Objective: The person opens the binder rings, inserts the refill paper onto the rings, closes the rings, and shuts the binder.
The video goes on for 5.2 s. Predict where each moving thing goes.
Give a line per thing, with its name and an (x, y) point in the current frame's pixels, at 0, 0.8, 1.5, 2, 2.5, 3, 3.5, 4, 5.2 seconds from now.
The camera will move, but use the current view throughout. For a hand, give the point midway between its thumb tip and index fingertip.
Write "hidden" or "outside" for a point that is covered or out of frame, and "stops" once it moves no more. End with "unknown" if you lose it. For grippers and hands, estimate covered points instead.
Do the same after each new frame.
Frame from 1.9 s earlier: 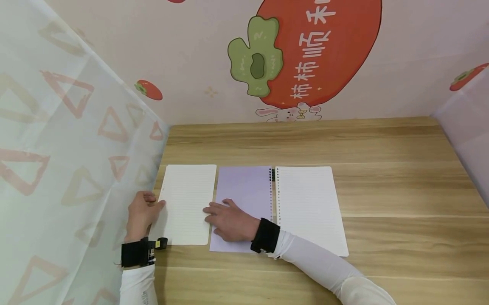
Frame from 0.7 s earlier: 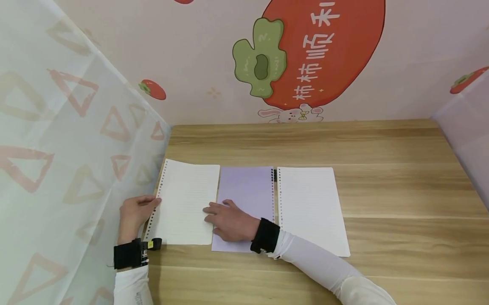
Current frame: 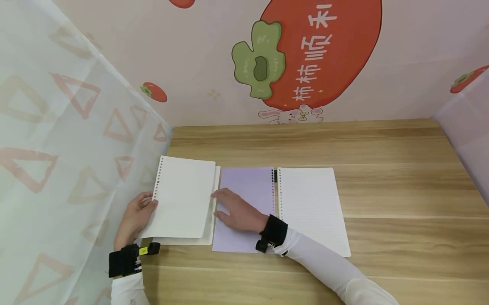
white punched refill sheet: (181, 197) (221, 191) (262, 202) (285, 205) (305, 209) (309, 209) stops
left hand: (153, 196) (191, 190) (230, 202) (251, 204) (268, 207) (278, 196) (282, 197) (283, 195) (282, 209)
right hand: (209, 206) (245, 186) (285, 192) (310, 198) (330, 199) (334, 201) stops

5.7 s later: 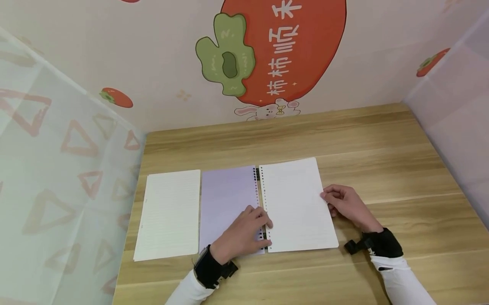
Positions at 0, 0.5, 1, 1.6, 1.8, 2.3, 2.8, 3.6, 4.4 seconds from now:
left hand: (268, 237) (270, 248) (266, 242) (196, 201) (172, 199) (156, 208) stops
right hand: (319, 196) (322, 191) (307, 178) (253, 183) (232, 190) (195, 196) (189, 195) (186, 193) (189, 206)

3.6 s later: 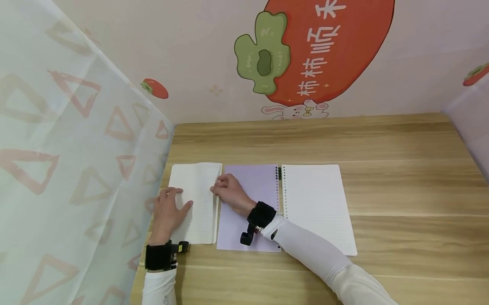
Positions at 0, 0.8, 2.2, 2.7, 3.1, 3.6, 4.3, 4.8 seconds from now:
white punched refill sheet: (189, 202) (190, 204) (257, 201) (285, 206) (304, 207) (318, 206) stops
left hand: (181, 198) (178, 196) (223, 193) (250, 197) (269, 199) (280, 197) (286, 193) (287, 191)
right hand: (210, 185) (211, 198) (282, 195) (310, 203) (328, 201) (341, 198) stops

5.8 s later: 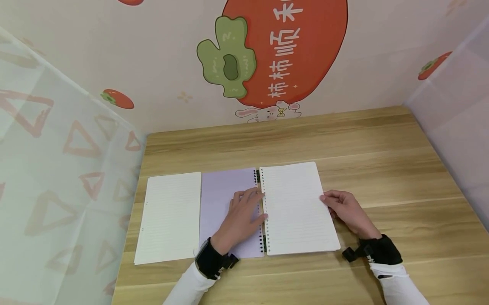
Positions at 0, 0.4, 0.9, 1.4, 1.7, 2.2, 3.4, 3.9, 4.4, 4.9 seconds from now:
left hand: (263, 207) (270, 234) (272, 248) (263, 239) (235, 222) (172, 207) (135, 210) (133, 211) (137, 212) (138, 206)
right hand: (317, 198) (318, 198) (324, 195) (292, 187) (264, 189) (212, 216) (191, 236) (189, 237) (190, 241) (190, 244)

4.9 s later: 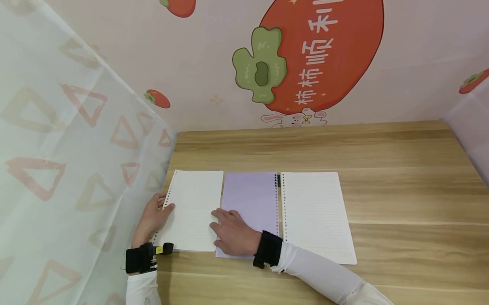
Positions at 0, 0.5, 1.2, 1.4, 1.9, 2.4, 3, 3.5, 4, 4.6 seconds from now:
white punched refill sheet: (192, 209) (189, 208) (216, 203) (229, 202) (256, 205) (277, 208) (298, 214) (311, 210) (316, 212) (317, 212)
left hand: (165, 199) (161, 198) (189, 193) (203, 192) (226, 194) (243, 197) (262, 203) (267, 202) (274, 201) (283, 197)
right hand: (210, 239) (213, 221) (238, 192) (248, 188) (272, 191) (296, 199) (320, 206) (329, 201) (333, 203) (335, 204)

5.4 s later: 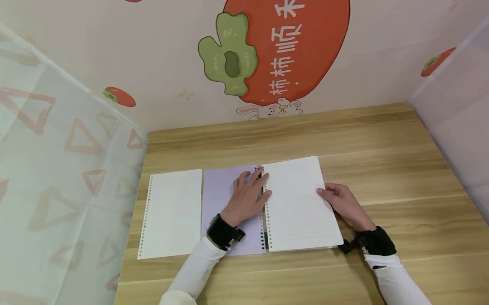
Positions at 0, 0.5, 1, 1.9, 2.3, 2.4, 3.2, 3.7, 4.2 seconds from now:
left hand: (265, 184) (265, 185) (261, 198) (271, 237) (272, 241) (272, 243) (256, 227) (194, 203) (147, 206)
right hand: (314, 194) (314, 194) (314, 194) (317, 195) (320, 194) (321, 194) (295, 184) (243, 199) (202, 231)

